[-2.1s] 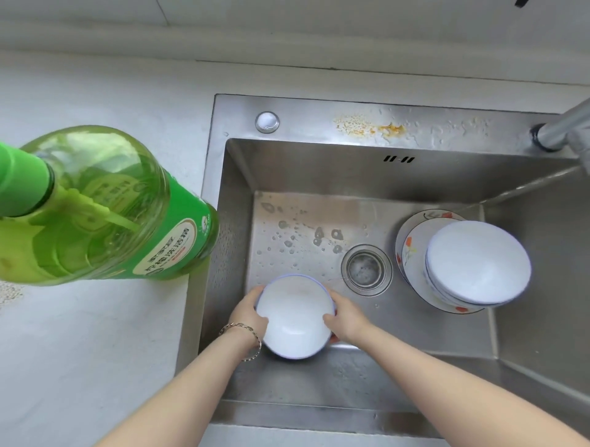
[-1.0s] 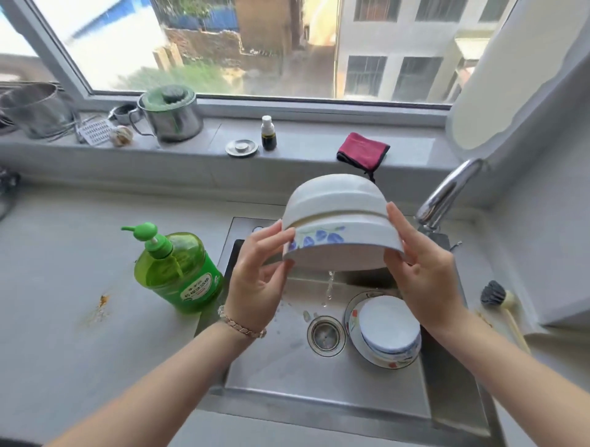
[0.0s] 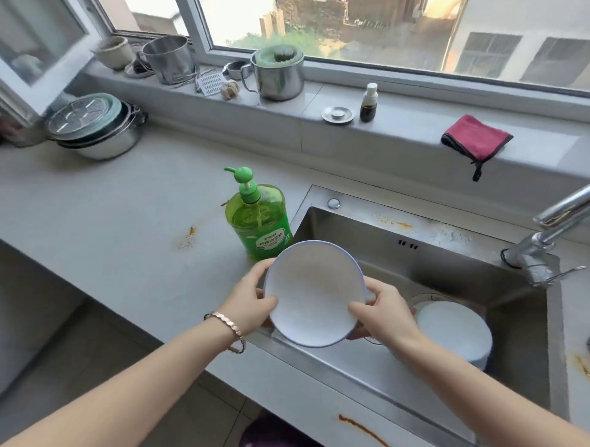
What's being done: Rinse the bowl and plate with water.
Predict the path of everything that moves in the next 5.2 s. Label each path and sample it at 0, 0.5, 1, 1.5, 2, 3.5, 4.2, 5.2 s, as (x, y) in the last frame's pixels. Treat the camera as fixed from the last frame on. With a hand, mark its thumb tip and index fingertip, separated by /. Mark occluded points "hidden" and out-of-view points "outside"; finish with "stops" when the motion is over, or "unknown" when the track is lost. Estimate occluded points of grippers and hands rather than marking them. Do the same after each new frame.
stack of two white bowls: (315, 293) (202, 284) (229, 238) (269, 214) (268, 206) stops
stack of three white bowls: (454, 334) (454, 334) (454, 334) (454, 334) (454, 334) (447, 317) (366, 203) (348, 216)
green dish soap pump bottle: (259, 220) (261, 219) (284, 186) (306, 162) stops
left hand: (274, 300)/(286, 263) (158, 288)/(173, 261) (190, 237)/(204, 217) (237, 218)/(242, 201) (262, 231)/(253, 237) (410, 310)/(434, 281) (323, 221)/(342, 157) (305, 233)/(321, 170)
right hand: (355, 310)/(333, 283) (241, 232)/(270, 177) (267, 191)/(289, 151) (320, 208)/(337, 190) (319, 268)/(325, 263) (474, 344)/(479, 305) (393, 238)/(427, 175) (381, 249)/(400, 182)

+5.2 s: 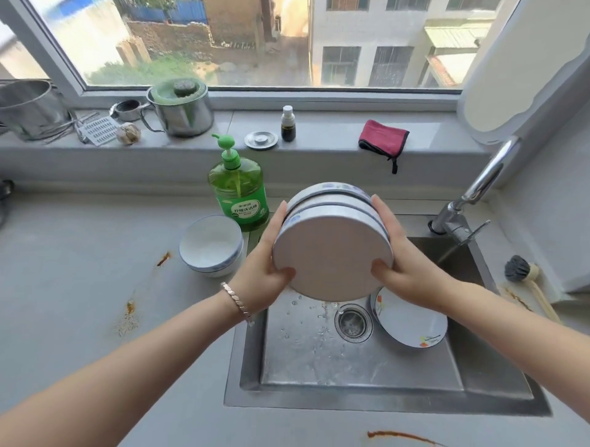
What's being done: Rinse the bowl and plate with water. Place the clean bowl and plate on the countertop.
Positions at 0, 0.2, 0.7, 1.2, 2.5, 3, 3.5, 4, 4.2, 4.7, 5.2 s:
stack of three white bowls: (333, 243) (280, 292) (202, 317) (194, 300) stops
stack of floral plates: (409, 317) (409, 317) (409, 317) (409, 317) (400, 296) (362, 250) (343, 220) (321, 336) (294, 380) (199, 426) (171, 407)
left hand: (292, 273)/(289, 205) (241, 316)/(252, 262) (162, 336)/(173, 311) (207, 306)/(204, 287) (365, 297)/(355, 287) (324, 260)/(314, 244) (298, 240)/(287, 222) (274, 379)/(271, 345) (240, 438)/(245, 398) outside (114, 439)/(123, 396)
right hand: (370, 264)/(368, 198) (312, 300)/(295, 251) (224, 322)/(209, 301) (253, 316)/(261, 309) (435, 307)/(430, 298) (411, 255)/(411, 235) (405, 214)/(405, 185) (355, 302)/(342, 287) (324, 335)/(310, 330) (237, 376)/(229, 364) (212, 369)/(214, 351)

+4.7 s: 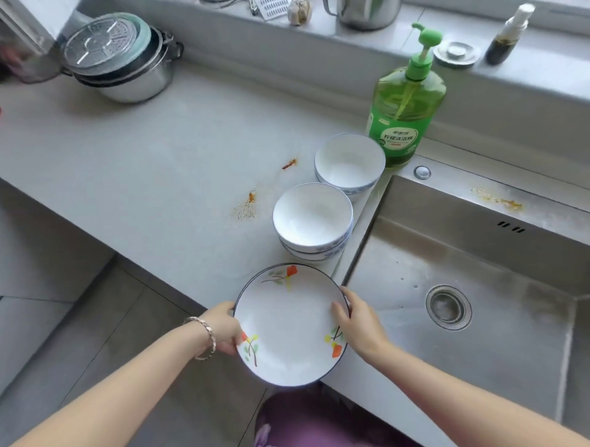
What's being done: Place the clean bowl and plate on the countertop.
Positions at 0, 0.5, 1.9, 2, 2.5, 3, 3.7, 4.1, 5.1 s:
stack of floral plates: (290, 324) (268, 296) hidden hidden hidden hidden hidden hidden hidden
green dish soap pump bottle: (404, 111) (404, 111) (403, 122) (405, 124) (502, 142) outside outside outside hidden
left hand: (229, 344)/(249, 323) (223, 298)/(233, 268) (443, 40)/(417, 49) (440, 48)/(423, 58) outside/(586, 66) outside outside unknown
right hand: (336, 302)/(330, 287) (313, 284)/(317, 269) (497, 170)/(484, 172) (502, 177)/(489, 179) outside outside outside unknown

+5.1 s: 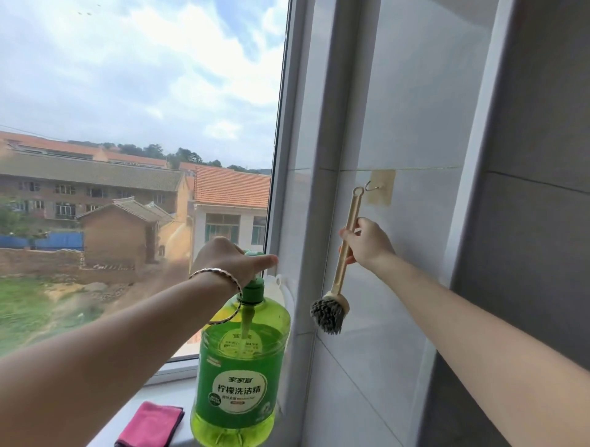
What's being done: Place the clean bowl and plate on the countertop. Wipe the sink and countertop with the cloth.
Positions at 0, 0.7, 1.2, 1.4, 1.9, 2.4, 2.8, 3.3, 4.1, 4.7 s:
green dish soap pump bottle: (240, 364) (243, 362) (224, 359) (185, 357) (32, 429) (103, 374) (105, 380) stops
long-handled dish brush: (343, 260) (344, 258) (356, 256) (352, 263) hidden hidden hidden hidden hidden hidden
pink cloth with black trim: (150, 426) (150, 426) (150, 426) (150, 426) (150, 426) (150, 426) (151, 423) outside outside outside
left hand: (273, 253)/(243, 273) (275, 250)/(245, 269) (250, 246)/(227, 269) (186, 233)/(162, 253) (68, 319)/(45, 329) (98, 314)/(79, 319) (90, 371)/(89, 354) outside outside outside
right hand: (342, 228)/(347, 233) (346, 231)/(348, 239) (336, 296)/(345, 280) (261, 349)/(266, 343) outside (143, 410)/(138, 420) outside/(142, 427) outside outside outside

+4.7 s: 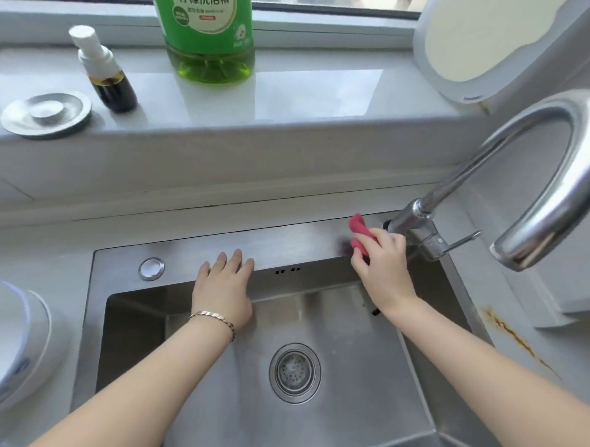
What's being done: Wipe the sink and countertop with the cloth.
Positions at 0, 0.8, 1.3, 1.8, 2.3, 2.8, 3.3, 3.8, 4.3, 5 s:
pink cloth with black trim: (362, 236) (452, 230) (427, 227) (484, 324) (546, 369) (486, 439) (545, 432) outside outside outside
left hand: (239, 285)/(252, 254) (357, 317)/(355, 304) (374, 326)/(370, 312) (443, 374)/(429, 351) (421, 426)/(413, 409) outside/(399, 443) outside outside outside outside
right hand: (356, 248)/(352, 238) (458, 235)/(453, 218) (441, 239)/(416, 235) (515, 338)/(476, 329) (585, 407)/(527, 371) outside/(497, 411) outside/(541, 438) outside outside outside

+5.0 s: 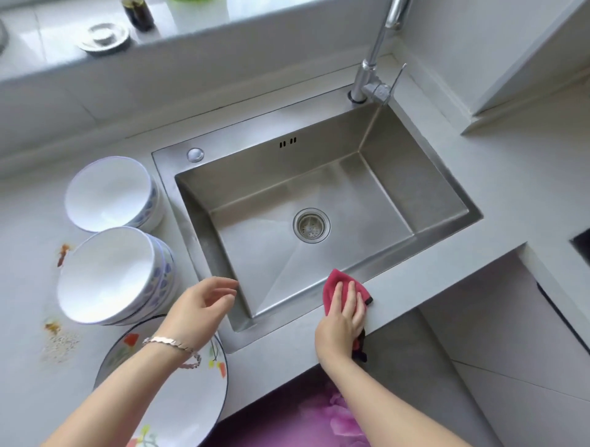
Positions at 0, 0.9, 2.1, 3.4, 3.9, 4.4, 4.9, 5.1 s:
pink cloth with black trim: (344, 295) (345, 321) outside (8, 224) (86, 246) (104, 335) (56, 372) (14, 324)
left hand: (230, 295)/(243, 286) (227, 325)/(237, 313) outside outside outside outside outside outside
right hand: (330, 330)/(336, 291) (356, 304)/(357, 291) outside (1, 231)/outside (78, 257)/(98, 230) (71, 363)/(109, 341) (14, 409)/(67, 375) (7, 341)/(4, 305)

